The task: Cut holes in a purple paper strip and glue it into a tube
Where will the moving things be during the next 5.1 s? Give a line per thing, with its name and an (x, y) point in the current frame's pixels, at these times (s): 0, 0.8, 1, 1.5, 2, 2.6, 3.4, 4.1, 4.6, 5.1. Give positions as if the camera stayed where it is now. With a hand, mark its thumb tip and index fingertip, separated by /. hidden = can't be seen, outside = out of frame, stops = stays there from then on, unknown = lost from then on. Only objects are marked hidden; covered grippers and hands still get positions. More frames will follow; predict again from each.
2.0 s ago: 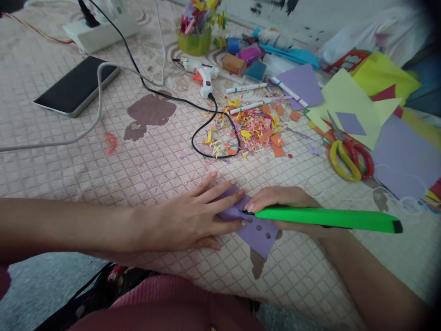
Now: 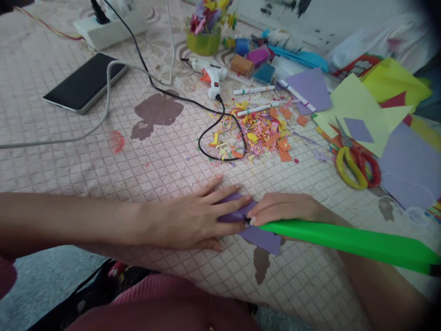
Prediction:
green utility knife: (345, 242) (336, 217) (336, 210) (356, 230) (357, 239) (362, 228) (341, 227) (335, 222) (331, 218) (329, 215)
left hand: (219, 247)/(247, 227) (221, 249)/(246, 228) (221, 248)/(246, 228) (217, 242)/(247, 227) (234, 217)/(243, 202) (223, 246)/(251, 230) (219, 250)/(246, 236) (216, 247)/(245, 238) (216, 247)/(246, 237) (216, 247)/(245, 228)
right hand: (275, 237)/(252, 228) (280, 232)/(259, 224) (283, 225)/(261, 212) (280, 225)/(269, 213) (283, 239)/(271, 228) (278, 218)/(270, 204) (270, 225)/(259, 219) (274, 232)/(259, 219) (281, 234)/(256, 220) (281, 232)/(255, 219)

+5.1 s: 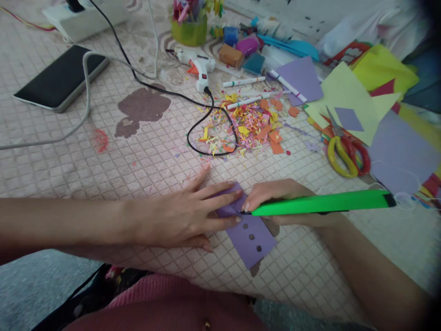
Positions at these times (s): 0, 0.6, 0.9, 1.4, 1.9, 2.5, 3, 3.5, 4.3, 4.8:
green utility knife: (318, 205) (320, 207) (321, 210) (322, 214) (321, 214) (320, 215) stops

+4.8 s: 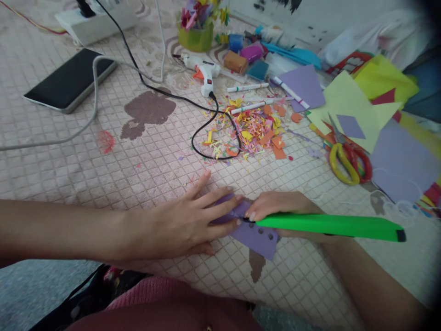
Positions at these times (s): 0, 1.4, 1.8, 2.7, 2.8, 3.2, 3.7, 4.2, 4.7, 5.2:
green utility knife: (325, 225) (328, 232) (327, 229) (330, 224) (329, 223) (321, 215) (325, 218) stops
right hand: (269, 236)/(253, 223) (272, 239)/(253, 225) (270, 237)/(253, 224) (274, 236)/(252, 226) (275, 237)/(252, 225) (279, 235)/(253, 221) (271, 232)/(252, 220) stops

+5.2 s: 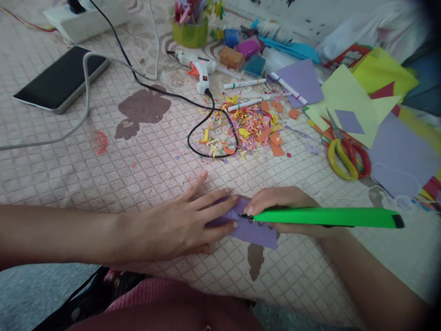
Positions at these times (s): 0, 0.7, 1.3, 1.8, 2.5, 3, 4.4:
green utility knife: (323, 217) (324, 221) (325, 222) (328, 226) (328, 222) (329, 222) (331, 219)
right hand: (269, 231)/(251, 217) (268, 232)/(252, 220) (269, 233)/(252, 222) (269, 236)/(251, 223) (267, 230)/(252, 219) (263, 222)/(252, 216) (261, 219)/(253, 215)

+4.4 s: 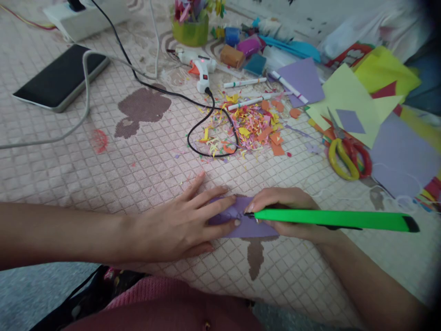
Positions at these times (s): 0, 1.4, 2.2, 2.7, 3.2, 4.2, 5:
green utility knife: (331, 219) (332, 219) (350, 241) (350, 246) (349, 248) (346, 247) (348, 236)
left hand: (212, 246)/(238, 228) (212, 244)/(238, 228) (214, 250)/(237, 227) (215, 247)/(233, 225) (215, 247)/(233, 224) (215, 242)/(233, 225) (218, 238)/(231, 222)
right hand: (261, 218)/(252, 215) (259, 215)/(249, 214) (267, 214)/(258, 213) (263, 216)/(255, 216) (262, 217)/(254, 215) (258, 218)/(251, 215) (266, 211)/(260, 203)

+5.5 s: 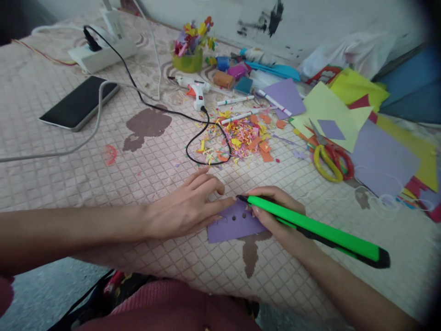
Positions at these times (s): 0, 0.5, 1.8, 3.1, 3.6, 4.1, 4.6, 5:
purple paper strip with holes: (236, 219) (238, 218) (243, 212) (236, 209) (239, 211) (231, 207) stops
green utility knife: (314, 228) (334, 212) (320, 189) (335, 242) (337, 240) (335, 233) (329, 219) (330, 232)
left hand: (221, 215)/(234, 204) (222, 235)/(228, 213) (222, 231)/(237, 189) (212, 238)/(230, 212) (213, 253)/(231, 233) (214, 218)/(223, 209) (216, 214)/(221, 199) (216, 213)/(219, 198)
right hand: (252, 205)/(246, 197) (274, 188)/(272, 178) (272, 176)/(273, 169) (266, 212)/(261, 203) (267, 209)/(263, 199) (266, 210)/(262, 200) (269, 202)/(265, 192) (262, 210)/(259, 202)

